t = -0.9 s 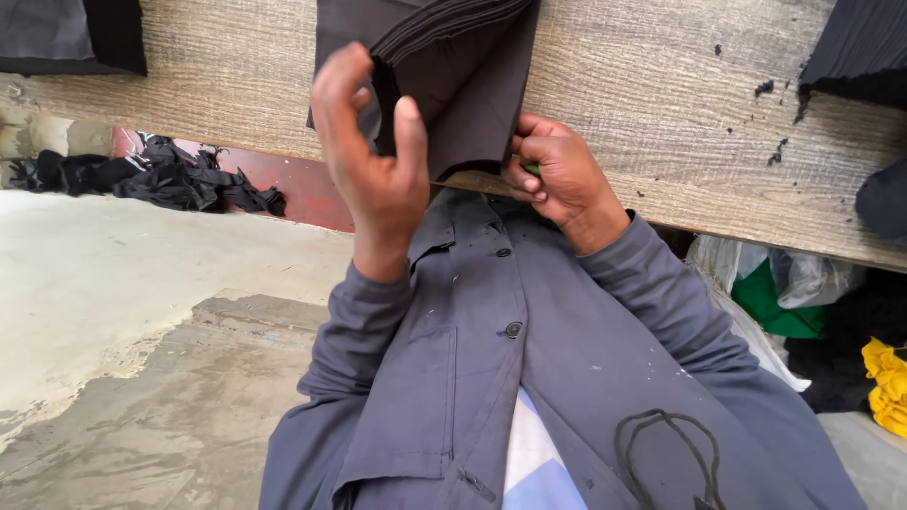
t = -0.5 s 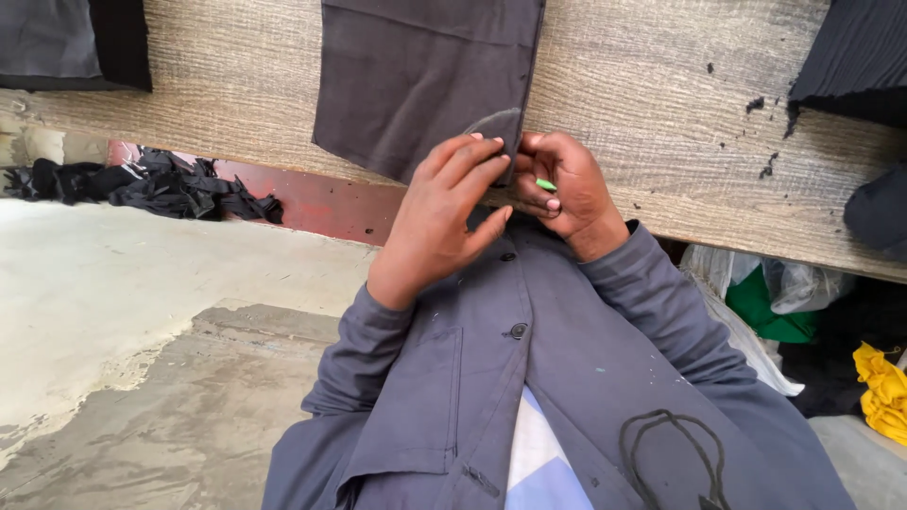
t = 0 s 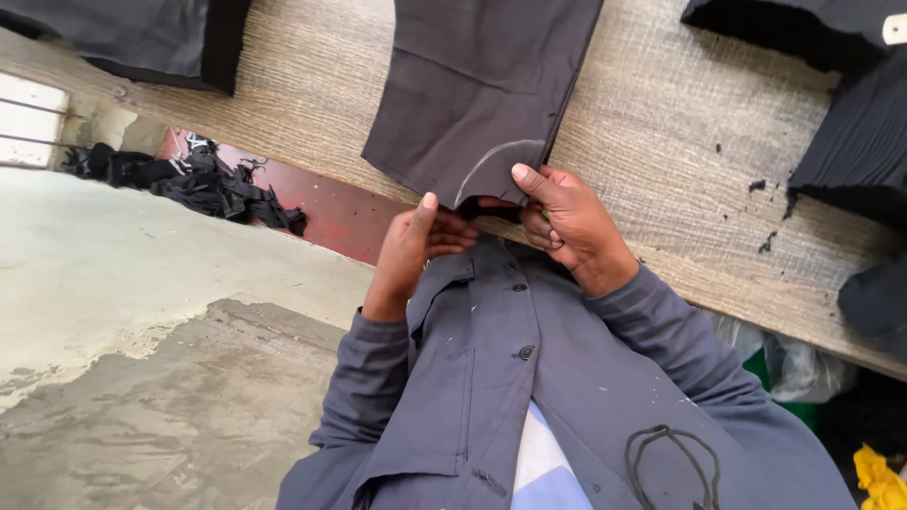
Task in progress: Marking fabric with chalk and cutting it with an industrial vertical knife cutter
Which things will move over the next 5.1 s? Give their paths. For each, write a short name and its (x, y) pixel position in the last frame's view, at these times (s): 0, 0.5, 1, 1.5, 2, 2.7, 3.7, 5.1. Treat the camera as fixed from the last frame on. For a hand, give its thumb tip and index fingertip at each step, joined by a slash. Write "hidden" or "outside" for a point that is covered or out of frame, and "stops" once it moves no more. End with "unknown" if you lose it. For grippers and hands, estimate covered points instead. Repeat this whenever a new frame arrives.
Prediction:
dark fabric stack with curved chalk mark: (479, 96) (496, 38) (514, 23) (523, 44) (530, 24) outside outside outside
small green marking tool: (546, 215) (561, 232) (528, 232) (456, 210) (455, 108) hidden hidden hidden
left hand: (431, 194)/(466, 225) (442, 176)/(441, 176) (440, 178)/(444, 195) (420, 154)/(411, 200) (419, 188)/(464, 133) (497, 9)/outside outside outside
right hand: (512, 169)/(509, 184) (527, 184)/(535, 209) (519, 184)/(494, 204) (495, 171)/(458, 177) (491, 36)/(461, 53) outside (517, 53)/(512, 62) (595, 171)/(576, 165)

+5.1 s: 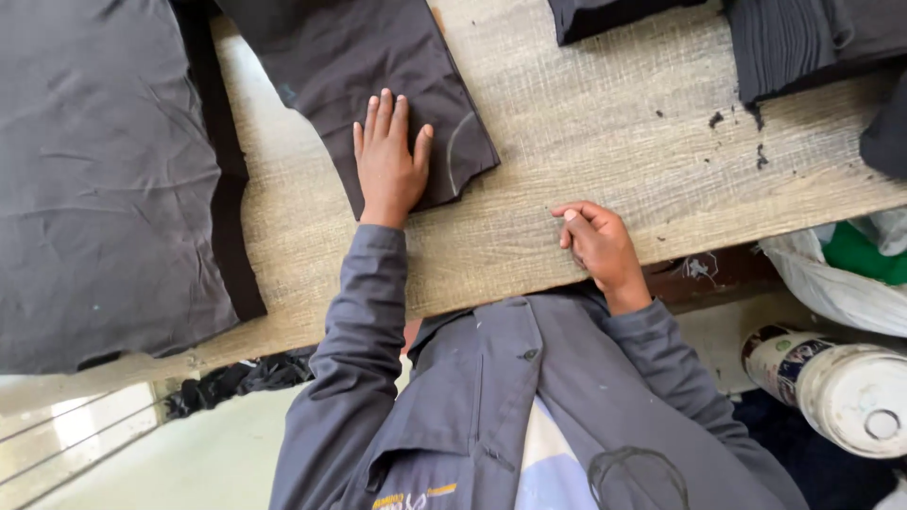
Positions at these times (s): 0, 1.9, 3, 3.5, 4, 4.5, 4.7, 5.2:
dark fabric stack with curved chalk mark: (361, 71) (384, 71) stops
vertical knife fabric cutter: hidden outside outside outside outside (576, 17) (575, 15) outside
left hand: (428, 130)/(402, 98) (361, 203)/(371, 228) (383, 254)/(389, 283) (395, 249)/(404, 279) (445, 353)/(444, 356) (466, 340)/(464, 328) (468, 348)/(469, 336) (444, 203)/(447, 199)
right hand: (570, 213)/(552, 215) outside (709, 55)/(653, 6) (639, 20)/outside (611, 31)/outside (619, 27)/outside (646, 20)/outside (603, 13)/outside

